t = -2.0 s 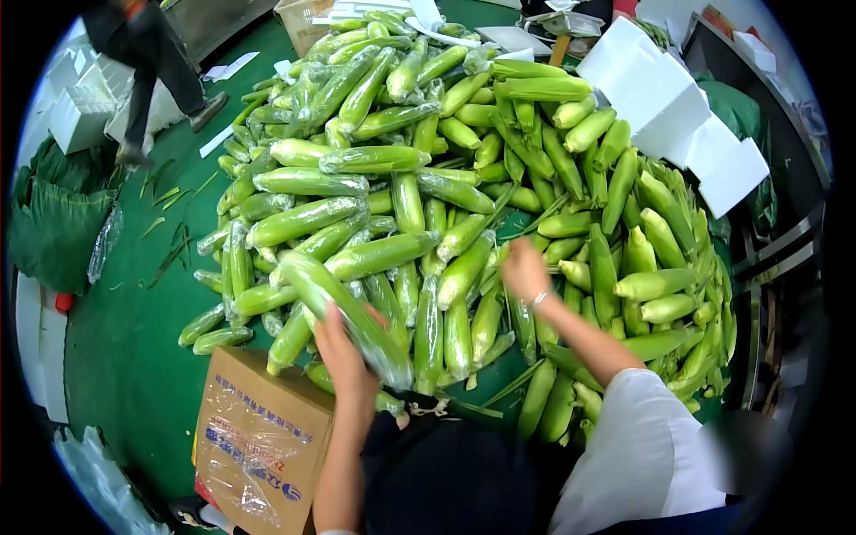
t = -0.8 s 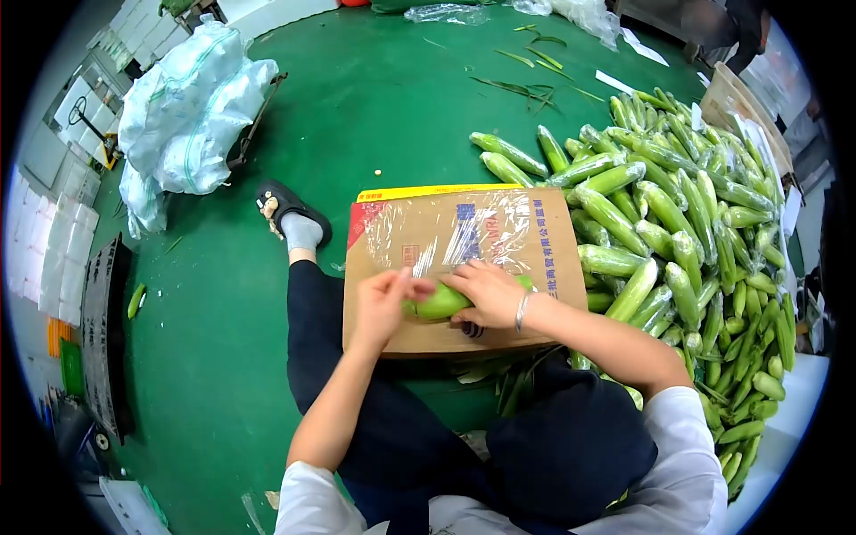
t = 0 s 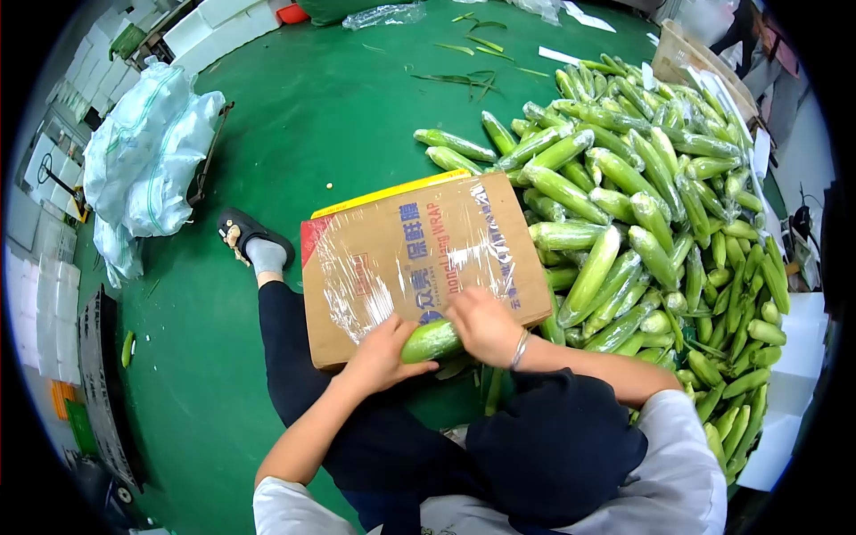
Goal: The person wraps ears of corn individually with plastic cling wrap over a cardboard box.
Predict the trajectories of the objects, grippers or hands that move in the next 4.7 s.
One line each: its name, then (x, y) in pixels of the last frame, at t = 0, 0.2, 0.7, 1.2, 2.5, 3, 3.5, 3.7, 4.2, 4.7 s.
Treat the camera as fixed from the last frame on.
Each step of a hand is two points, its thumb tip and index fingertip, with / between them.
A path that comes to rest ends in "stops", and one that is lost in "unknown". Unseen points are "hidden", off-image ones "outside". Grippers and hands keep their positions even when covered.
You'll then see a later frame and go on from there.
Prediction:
green ear of corn: (441, 337) (425, 292) (457, 354) (547, 367) (667, 291) hidden hidden hidden hidden hidden
green ear of corn: hidden hidden hidden hidden hidden hidden hidden (540, 364) (403, 247) (414, 278)
clear plastic cling wrap: (408, 274) (402, 238) (429, 259) (467, 268) (467, 268) (467, 268) (467, 268) (467, 268) (385, 250) (394, 234)
left hand: (429, 362)/(416, 319) (409, 312)/(386, 270) (456, 350)/(448, 361) (549, 380)/(550, 369) (648, 366)/(649, 324) unknown
right hand: (454, 308)/(459, 294) (430, 256)/(440, 241) (411, 314)/(399, 281) (581, 328)/(570, 339) (661, 347)/(669, 311) unknown

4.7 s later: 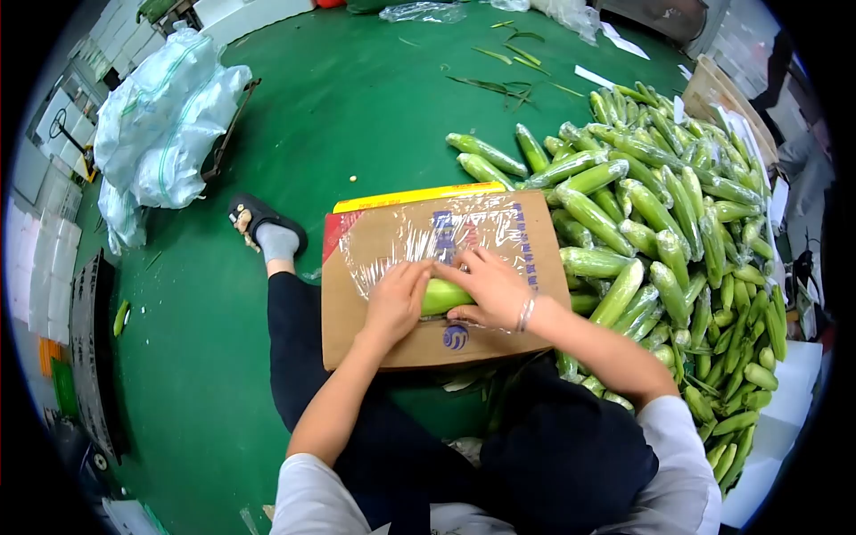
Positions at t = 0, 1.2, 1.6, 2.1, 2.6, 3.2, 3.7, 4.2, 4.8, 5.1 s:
green ear of corn: (448, 293) (454, 288) (477, 340) (598, 385) (673, 334) hidden hidden hidden hidden hidden
green ear of corn: hidden hidden hidden hidden hidden (715, 337) (414, 247) (443, 270) (463, 341) (446, 276)
clear plastic cling wrap: (431, 243) (426, 239) (450, 261) (457, 264) (457, 264) (441, 251) (415, 248) (426, 242) (440, 289) (425, 235)
left hand: (425, 274)/(426, 272) (432, 317)/(423, 267) (464, 359)/(462, 320) (584, 433)/(587, 399) (681, 332)/(674, 327) (414, 315)/(394, 298) (378, 296)/(370, 322) (430, 305)/(415, 259) (434, 368)/(436, 324) (428, 298)/(413, 252)
right hand: (455, 310)/(448, 266) (463, 259)/(463, 231) (435, 310)/(424, 284) (603, 362)/(591, 368) (655, 376)/(656, 369) (727, 345)/(727, 328) (427, 267)/(416, 232) (463, 297)/(471, 268) (500, 324)/(501, 304) (455, 250)/(464, 220)

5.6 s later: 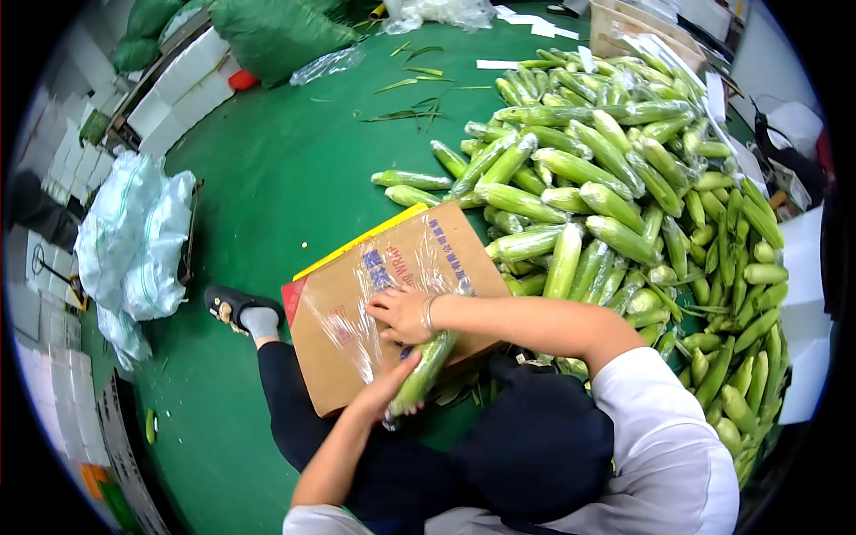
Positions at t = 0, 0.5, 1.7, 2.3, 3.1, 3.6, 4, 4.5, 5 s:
green ear of corn: hidden hidden (492, 265) (380, 308) (414, 327) (381, 330) (405, 339) (531, 329) (655, 306)
clear plastic cling wrap: (381, 297) (450, 314) (381, 292) (356, 286) (393, 282) (353, 291) (369, 290) (389, 294) (389, 294)
left hand: (416, 356)/(422, 376) (489, 386)/(490, 390) (371, 360)/(336, 361) (377, 322)/(352, 307) (397, 363)/(374, 339) (374, 349)/(340, 332) (406, 362)/(382, 338) (458, 438)/(454, 444) (655, 338)/(646, 293)
right hand: (384, 337)/(368, 308) (542, 337)/(540, 350) (524, 302)/(520, 258) (412, 330)/(400, 305) (475, 261)/(472, 256) (381, 288)/(386, 274) (365, 337)/(363, 326) (510, 385)/(496, 389) (609, 324)/(585, 325)

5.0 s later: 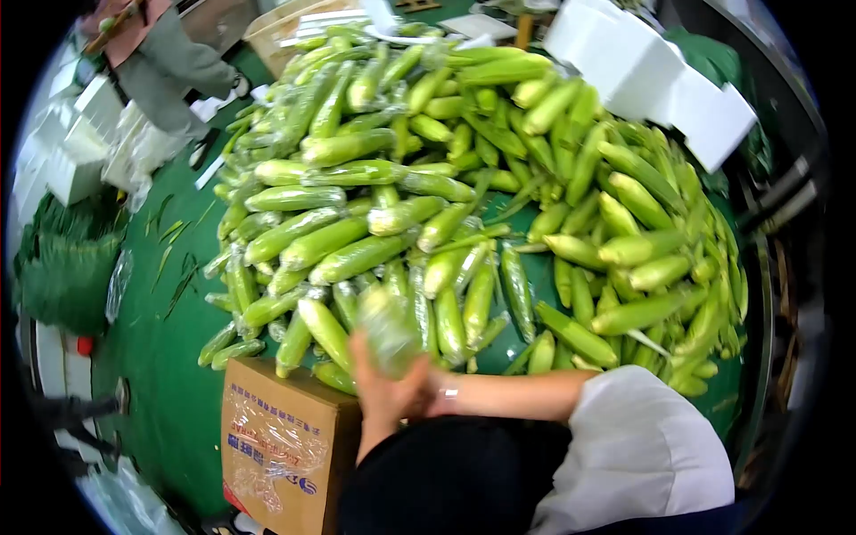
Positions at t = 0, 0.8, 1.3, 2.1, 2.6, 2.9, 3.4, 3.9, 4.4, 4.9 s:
green ear of corn: hidden (223, 402) (278, 508) (269, 494) (290, 496) (281, 503) (281, 484) (373, 516) (305, 493) (261, 161)
clear plastic cling wrap: (274, 448) (274, 448) (260, 473) (251, 448) (275, 451) (273, 458) (262, 454) stops
left hand: (417, 358)/(371, 327) (286, 513)/(264, 521) (261, 533)/outside (296, 501)/(266, 500) (313, 511)/(286, 506) (301, 504)/(270, 504) (298, 486)/(281, 481) outside (318, 481)/(298, 466) (229, 270)/(246, 254)
right hand: (392, 356)/(376, 374) (235, 426)/(213, 391) (303, 510)/(269, 506) (282, 446)/(266, 435) (249, 416)/(258, 408) (287, 488)/(258, 461) (276, 493)/(265, 474) (360, 481)/(365, 467) (327, 444)/(326, 455) (557, 285)/(560, 268)

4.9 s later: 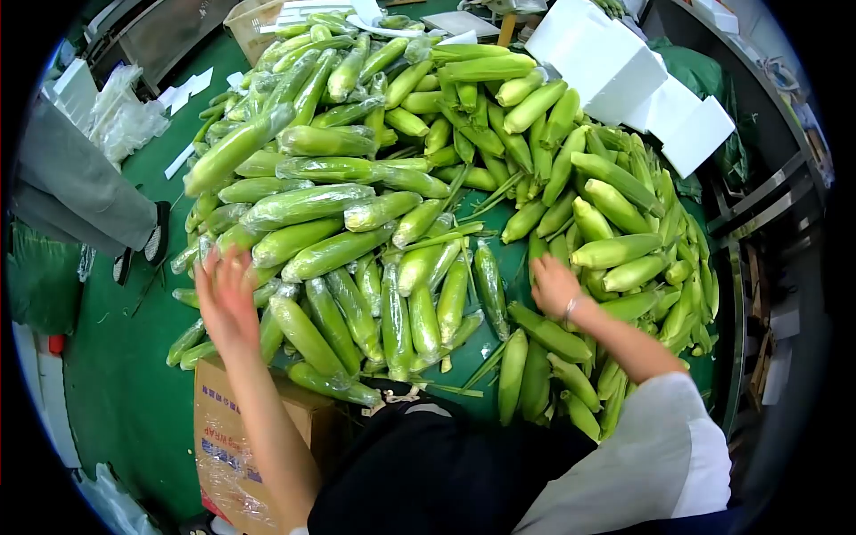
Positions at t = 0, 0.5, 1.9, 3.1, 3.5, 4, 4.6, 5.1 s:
green ear of corn: (237, 148) hidden hidden (261, 166) (261, 166) (261, 166) (261, 166) hidden
green ear of corn: (540, 257) (288, 454) (254, 533) hidden hidden outside (348, 415) (282, 191)
clear plastic cling wrap: (234, 448) (234, 448) (261, 471) (264, 462) (284, 476) (255, 470) stops
left hand: (199, 266)/(217, 249) (274, 526)/(261, 534) (309, 515)/(279, 504) (194, 507)/(196, 486) outside/(413, 527) outside (340, 396)/(320, 387) (319, 221)/(283, 218)
right hand: (534, 284)/(537, 267) (378, 418)/(344, 374) (291, 508)/(259, 487) (338, 467)/(333, 463) (384, 524)/(392, 514) (380, 519)/(383, 516) (359, 373)/(352, 385) (616, 270)/(609, 237)

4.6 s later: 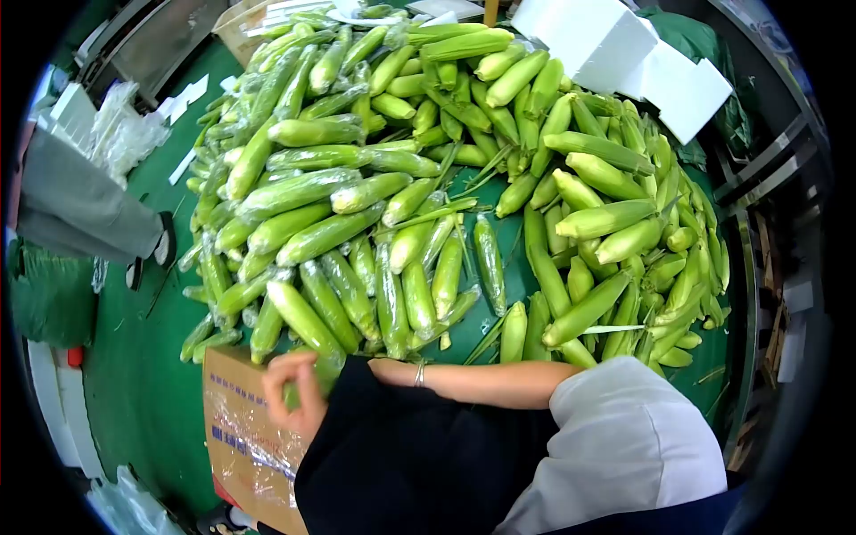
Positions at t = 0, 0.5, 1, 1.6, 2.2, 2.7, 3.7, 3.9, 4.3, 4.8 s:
green ear of corn: (314, 377) (256, 175) (205, 298) stops
green ear of corn: hidden (599, 177) (217, 455) (301, 500) (274, 482) (287, 486) (447, 496) (439, 503) (449, 502) (297, 523)
clear plastic cling wrap: (254, 448) (254, 448) (254, 448) (256, 509) (243, 479) (237, 473) (247, 473) (250, 479) stops
left hand: (320, 366)/(302, 358) (298, 203)/(270, 205) (317, 507)/(318, 519) outside (305, 503)/(269, 499) (295, 498)/(258, 490) (444, 494)/(451, 489) (437, 500)/(454, 517) outside/(474, 531) outside
right hand: (353, 351)/(347, 363) (610, 236)/(600, 202) (251, 456)/(216, 433) (312, 475)/(280, 490) (283, 416)/(272, 426) (273, 463)/(263, 447) (303, 481)/(278, 478) (316, 479)/(288, 484) (413, 435)/(422, 427) (306, 445)/(309, 443)

